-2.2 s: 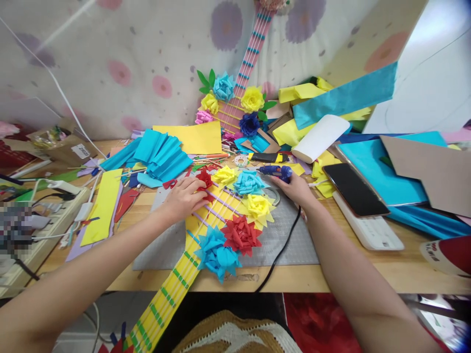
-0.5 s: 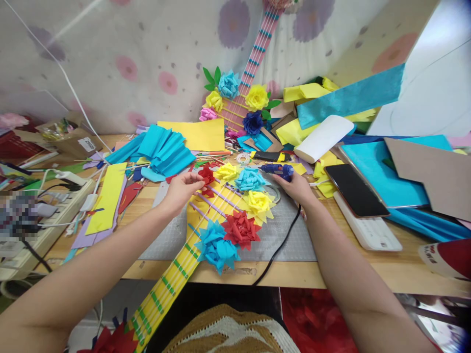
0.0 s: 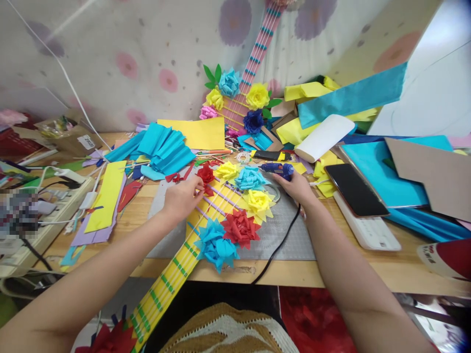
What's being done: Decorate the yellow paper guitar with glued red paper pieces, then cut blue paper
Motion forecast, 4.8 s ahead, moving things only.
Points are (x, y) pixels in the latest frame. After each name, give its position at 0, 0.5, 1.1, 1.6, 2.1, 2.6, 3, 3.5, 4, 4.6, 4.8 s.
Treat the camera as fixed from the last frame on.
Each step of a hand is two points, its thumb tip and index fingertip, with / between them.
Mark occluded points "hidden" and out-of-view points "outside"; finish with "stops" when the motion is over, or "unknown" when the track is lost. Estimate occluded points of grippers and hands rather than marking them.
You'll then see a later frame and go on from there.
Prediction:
blue hot glue gun: (282, 170) (282, 170) (282, 170) (282, 170) (282, 170) (282, 170) (282, 170) (282, 169) (282, 170) (290, 159) (290, 159)
small red paper piece: hidden hidden hidden hidden hidden hidden hidden hidden (190, 176) (204, 171) (211, 168)
left hand: (200, 191)/(201, 188) (198, 194)/(204, 186) (200, 197)/(206, 187) (204, 195)/(204, 186) (198, 192)/(197, 186) (196, 196)/(199, 193) (195, 194)/(195, 191) (194, 191)/(193, 188) (194, 181)/(186, 175) (211, 176)/(202, 165) (216, 173)/(209, 161)
right hand: (272, 174)/(279, 173) (272, 174)/(279, 173) (272, 174)/(279, 173) (272, 175)/(279, 173) (272, 175)/(279, 173) (272, 175)/(279, 175) (272, 175)/(279, 175) (272, 175)/(279, 175) (272, 174)/(279, 179) (284, 163)/(281, 170) (285, 163)/(282, 170)

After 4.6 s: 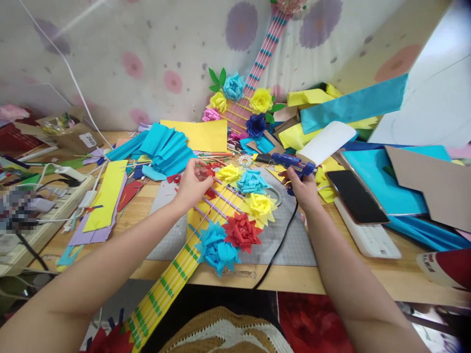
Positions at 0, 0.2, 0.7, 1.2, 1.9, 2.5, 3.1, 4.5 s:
blue hot glue gun: (293, 164) (293, 163) (291, 170) (291, 169) (282, 174) (282, 174) (282, 175) (296, 169)
small red paper piece: (207, 173) (215, 170) (230, 166) (236, 161) (245, 166) (246, 166) (247, 167) (202, 161)
left hand: (214, 178)/(205, 167) (219, 176)/(212, 163) (230, 169)/(229, 174) (240, 164)/(238, 168) (246, 173)/(239, 177) (247, 173)/(240, 177) (247, 176)/(243, 179) (210, 168)/(207, 165)
right hand: (287, 168)/(283, 174) (288, 168)/(284, 175) (278, 176)/(280, 180) (279, 175)/(280, 180) (271, 184)/(271, 175) (270, 184)/(271, 176) (271, 183)/(272, 177) (285, 173)/(287, 173)

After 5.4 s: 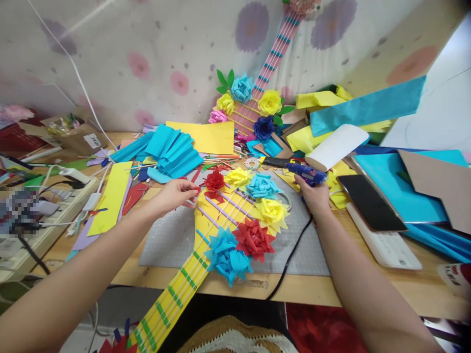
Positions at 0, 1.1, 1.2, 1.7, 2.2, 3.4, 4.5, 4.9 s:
blue hot glue gun: (307, 174) (290, 177) stops
small red paper piece: (196, 177) (189, 179) (189, 178) (189, 178) (205, 186) (216, 181) (215, 179) hidden
left hand: (205, 194)/(200, 193) (200, 193)/(188, 185) (202, 193)/(189, 185) (203, 195)/(191, 186) (208, 192)/(201, 187) (218, 192)/(212, 186) (218, 185)/(216, 184) (209, 180)/(208, 177)
right hand: (295, 176)/(297, 181) (289, 175)/(307, 162) (285, 168)/(301, 151) (208, 198)/(202, 189) (217, 185)/(215, 186) (224, 183)/(219, 185) stops

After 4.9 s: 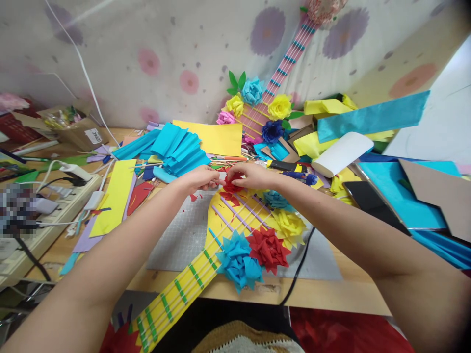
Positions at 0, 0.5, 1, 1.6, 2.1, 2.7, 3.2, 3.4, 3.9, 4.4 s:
blue hot glue gun: (303, 177) (303, 177) (303, 177) (304, 181) (308, 166) (276, 181) stops
small red paper piece: hidden (220, 183) (217, 185) (215, 190) (224, 190) (232, 187) (235, 186) stops
left hand: (221, 182)/(220, 178) (224, 191)/(222, 188) (220, 189)/(216, 188) (220, 193)/(212, 192) (228, 191)/(222, 193) (235, 188)/(231, 190) (238, 187)/(234, 190) (237, 187)/(234, 190) (241, 187)/(234, 190) (238, 190)/(235, 192)
right hand: (235, 183)/(230, 184) (257, 178)/(251, 176) (313, 171)/(309, 168) (290, 190)/(299, 192) (296, 178)/(293, 177) (269, 192)/(265, 184) stops

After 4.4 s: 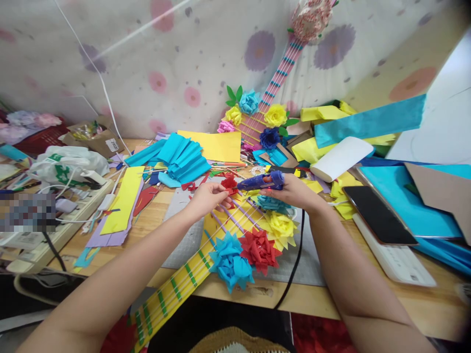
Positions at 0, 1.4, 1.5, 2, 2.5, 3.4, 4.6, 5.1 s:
blue hot glue gun: (264, 181) (303, 183) stops
small red paper piece: (230, 191) (224, 186) (225, 182) (235, 172) (234, 172) (233, 181) (227, 181) (226, 180)
left hand: (232, 193)/(229, 195) (227, 186)/(225, 192) (229, 183)/(226, 188) (235, 174)/(235, 183) (237, 174)/(242, 179) (232, 188)/(235, 187) (228, 187)/(230, 188) (227, 187)/(228, 187)
right hand: (259, 193)/(257, 188) (300, 183)/(314, 177) (305, 176)/(317, 171) (235, 176)/(238, 180) (234, 172)/(237, 177) (251, 188)/(253, 183) unknown

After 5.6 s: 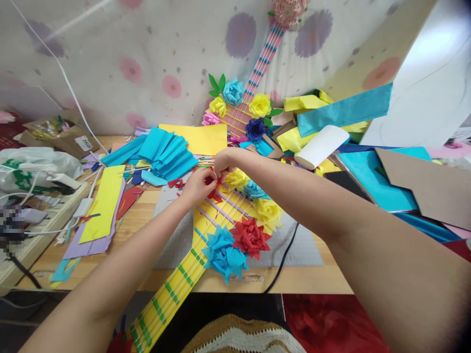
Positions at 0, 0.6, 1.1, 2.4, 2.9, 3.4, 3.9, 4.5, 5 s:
blue hot glue gun: (290, 174) (290, 174) (290, 174) (290, 174) (290, 174) (289, 174) (301, 158) (240, 173) (238, 174)
small red paper piece: hidden hidden hidden hidden (192, 177) (191, 177) (190, 178) (205, 183) (207, 182)
left hand: (214, 181)/(216, 182) (212, 181)/(214, 182) (212, 181)/(214, 182) (203, 195)/(199, 191) (203, 195)/(201, 194) (204, 195)/(201, 196) (198, 192)/(191, 191) (207, 185)/(203, 187) (208, 184)/(205, 186)
right hand: (216, 176)/(212, 174) (221, 179)/(214, 170) (220, 179)/(213, 169) (248, 171)/(245, 171) (319, 156)/(322, 149) (283, 184)/(286, 177) (290, 165)/(292, 168) (237, 183)/(238, 176) (235, 184)/(235, 177)

